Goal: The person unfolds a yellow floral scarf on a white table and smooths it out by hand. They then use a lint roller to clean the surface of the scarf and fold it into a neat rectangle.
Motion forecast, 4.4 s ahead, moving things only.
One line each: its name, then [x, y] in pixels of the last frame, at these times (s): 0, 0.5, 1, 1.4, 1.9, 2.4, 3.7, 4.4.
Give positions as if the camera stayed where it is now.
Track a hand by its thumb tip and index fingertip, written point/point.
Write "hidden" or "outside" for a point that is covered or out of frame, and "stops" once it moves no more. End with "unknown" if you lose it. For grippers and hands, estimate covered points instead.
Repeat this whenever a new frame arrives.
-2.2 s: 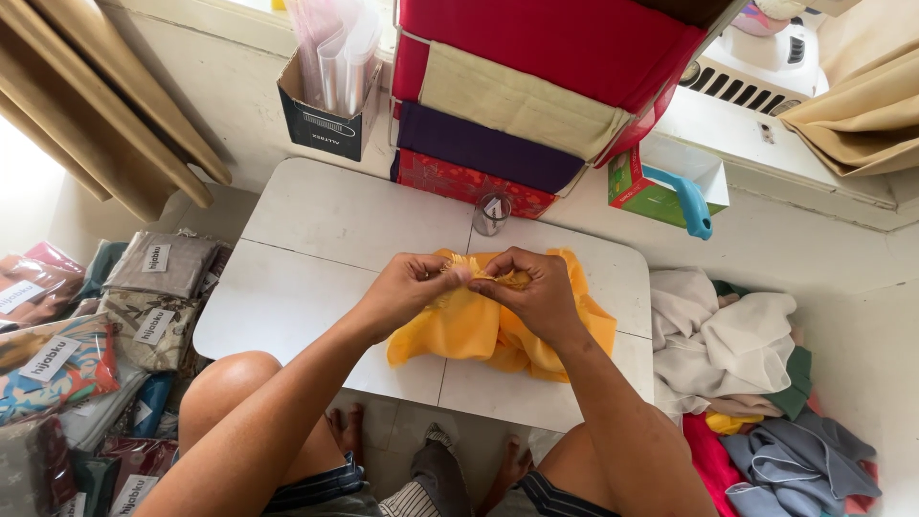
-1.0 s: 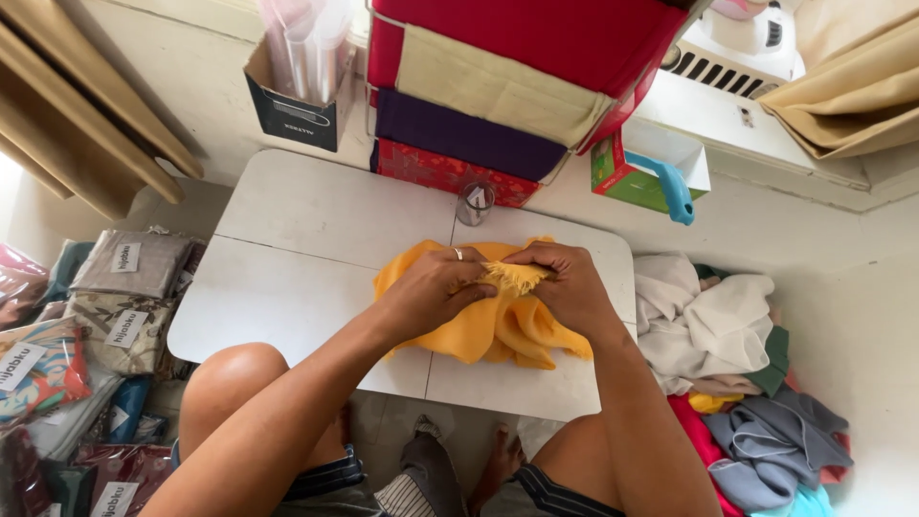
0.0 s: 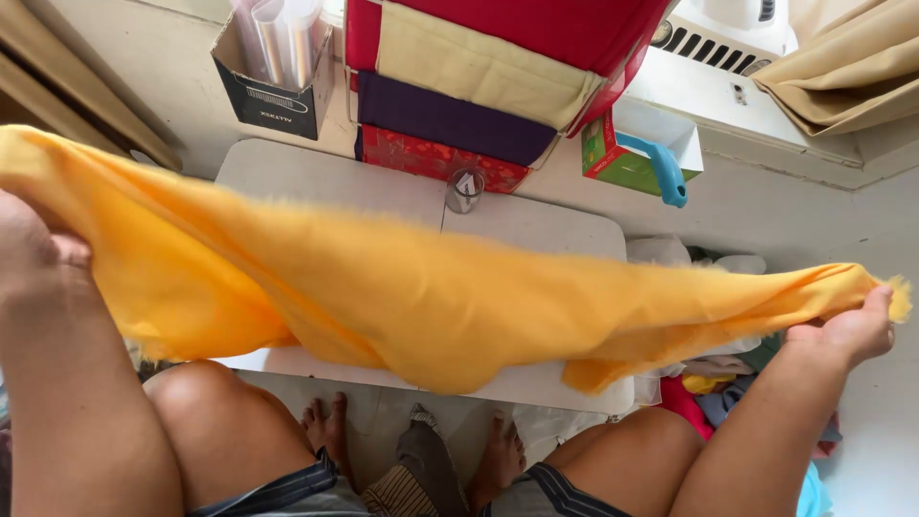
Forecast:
yellow floral scarf: [438, 302] [448, 333] [430, 340] [421, 349] [418, 350] [422, 348] [407, 345] [423, 213]
left hand: outside/[51, 151] [201, 163]/[206, 160] [401, 264]/[397, 268] [422, 279]/[418, 276] [415, 276]/[415, 274] [417, 274]/[417, 272] [292, 355]/[278, 331] outside
right hand: [890, 294]/[876, 286] [755, 226]/[759, 216] [486, 275]/[497, 276] [441, 285]/[444, 285] [433, 290]/[425, 276] [443, 275]/[437, 266] [439, 298]/[464, 326] [682, 309]/[710, 276]

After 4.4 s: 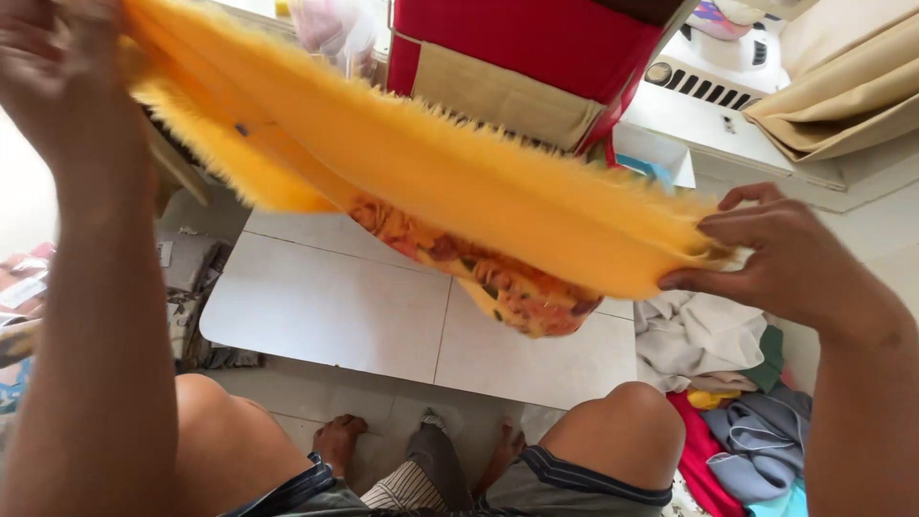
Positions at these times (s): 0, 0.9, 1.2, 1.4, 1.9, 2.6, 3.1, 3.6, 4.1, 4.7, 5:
yellow floral scarf: [438, 194] [435, 230] [418, 214] [411, 222] [402, 255] [371, 281] [374, 277] [370, 272] [412, 244] [414, 355] [420, 290]
left hand: outside [94, 59]/[106, 49] [91, 61]/[108, 61] [126, 65]/[126, 44] [147, 90]/[152, 78] [160, 94]/[156, 86] [125, 89]/[133, 83] [115, 88]/[127, 82] [150, 81]/[149, 70] [162, 279]/[172, 274] [238, 121]/[238, 119]
right hand: [678, 296]/[704, 265] [747, 266]/[783, 235] [753, 215]/[793, 183] [724, 272]/[744, 244] [646, 345]/[669, 332] [626, 496]/[650, 453] [629, 387]/[657, 349] [625, 342]/[631, 339] [691, 237]/[710, 206] [748, 420]/[737, 416] [703, 235]/[705, 223]

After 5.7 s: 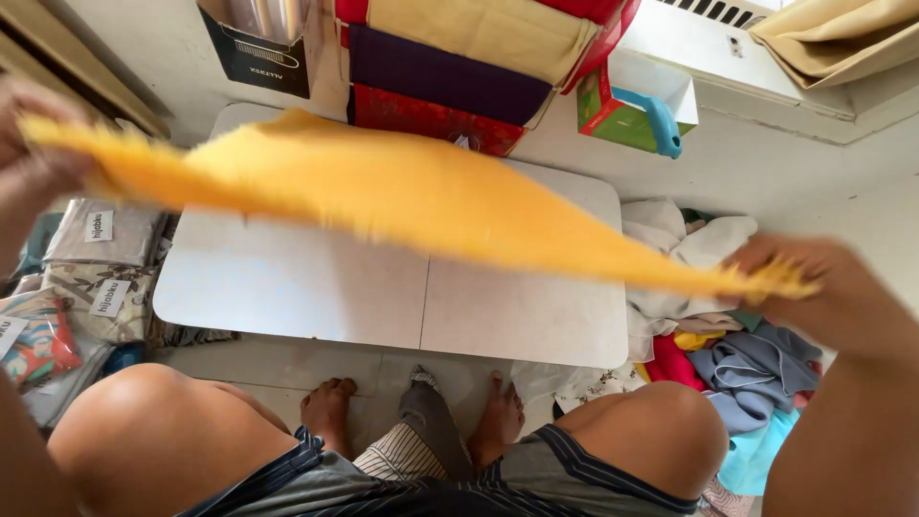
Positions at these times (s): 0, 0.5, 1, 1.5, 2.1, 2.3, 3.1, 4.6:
yellow floral scarf: [409, 194] [407, 269] [409, 248] [404, 243] [402, 238] [402, 237] [416, 248] [396, 258]
left hand: [87, 148]/[93, 125] [241, 239]/[243, 247] [261, 165]/[258, 163] [265, 158]/[267, 160] [330, 222]/[330, 180] [319, 305]/[324, 213] [403, 223]/[412, 203] [549, 206]/[550, 208]
right hand: [750, 307]/[743, 282] [580, 310]/[582, 299] [569, 225]/[568, 217] [557, 216]/[554, 195] [490, 248]/[508, 208] [488, 305]/[497, 236] [555, 290]/[565, 283] [556, 300]/[555, 307]

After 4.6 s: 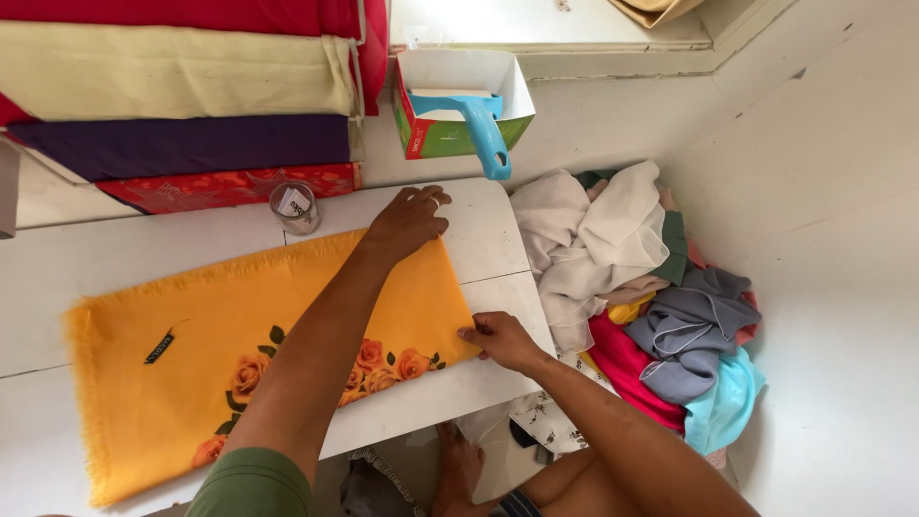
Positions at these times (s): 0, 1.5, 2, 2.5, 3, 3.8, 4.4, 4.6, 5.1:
lint roller with blue handle: [471, 115] [471, 115] [408, 267] [399, 252] [419, 339] [435, 361] [357, 365] [261, 390] [190, 419]
left hand: [432, 233]/[434, 235] [180, 367]/[166, 328] [200, 391]/[195, 336] [188, 394]/[180, 331] [183, 390]/[171, 330] [185, 427]/[164, 328] [176, 452]/[176, 343] [163, 434]/[176, 344] [120, 373]/[146, 339]
right hand: [466, 335]/[469, 342] [426, 146]/[499, 114] [462, 297]/[459, 261] [429, 268]/[427, 247] [456, 346]/[459, 329] [479, 376]/[474, 348] [408, 349]/[386, 344] [316, 368]/[294, 366] [254, 392]/[232, 396]

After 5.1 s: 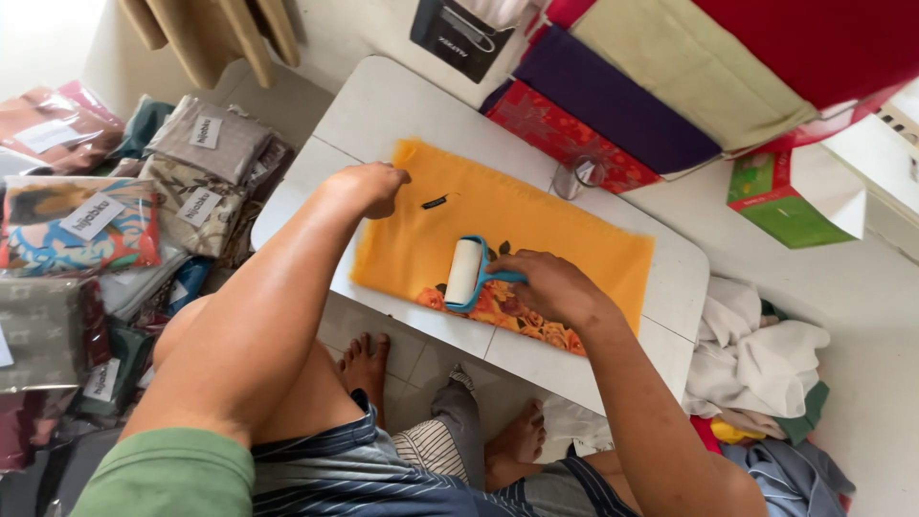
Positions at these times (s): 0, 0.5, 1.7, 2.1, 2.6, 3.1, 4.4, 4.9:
lint roller with blue handle: [474, 274] [417, 264] [399, 193] [445, 186] [512, 213] [683, 292] [635, 337] [632, 344]
left hand: [379, 197]/[402, 183] [377, 192]/[402, 177] [378, 156]/[395, 145] [377, 153]/[390, 150] [394, 218]/[410, 170] [408, 215]/[407, 176] [403, 230]/[429, 182] [398, 251]/[429, 185]
right hand: [516, 287]/[493, 277] [461, 276]/[435, 267] [427, 196]/[414, 188] [471, 190]/[459, 180] [544, 231]/[535, 217] [706, 324]/[697, 293] [672, 348]/[660, 336] [673, 360]/[655, 353]

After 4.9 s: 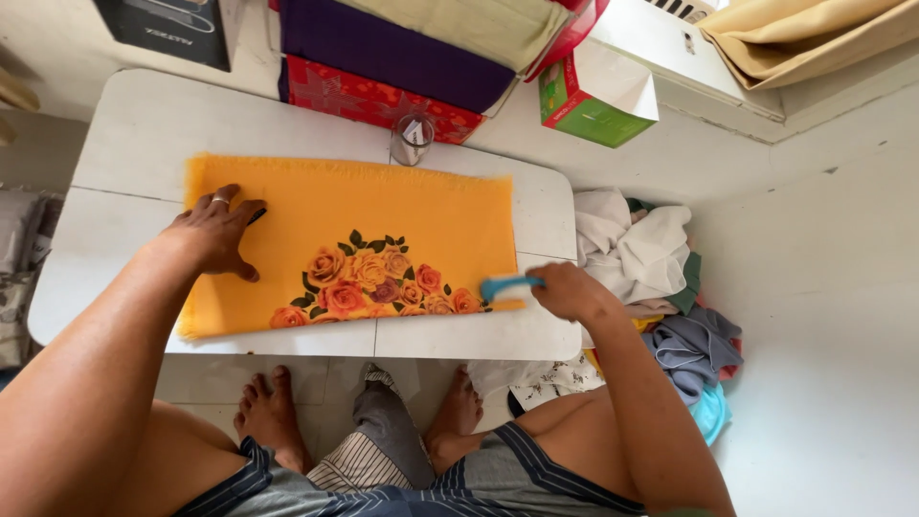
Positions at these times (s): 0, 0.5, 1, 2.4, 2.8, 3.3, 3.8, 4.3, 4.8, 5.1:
lint roller with blue handle: [507, 287] [502, 271] [322, 283] [444, 243] [229, 234] [377, 222] [486, 214] [268, 206] [321, 199] [496, 211]
left hand: [247, 283]/[256, 202] [228, 310]/[249, 208] [215, 236]/[235, 209] [205, 236]/[212, 208] [187, 207]/[208, 189] [181, 221]/[208, 205] [186, 222]/[202, 203] [189, 201]/[196, 190] [201, 216]/[211, 201] [220, 218]/[216, 203]
right hand: [543, 289]/[529, 288] [542, 275]/[518, 266] [364, 287]/[335, 277] [482, 244]/[457, 232] [273, 228]/[242, 218] [419, 229]/[394, 214] [526, 220]/[504, 206] [310, 200]/[279, 193] [367, 204]/[338, 190] [530, 216]/[515, 205]

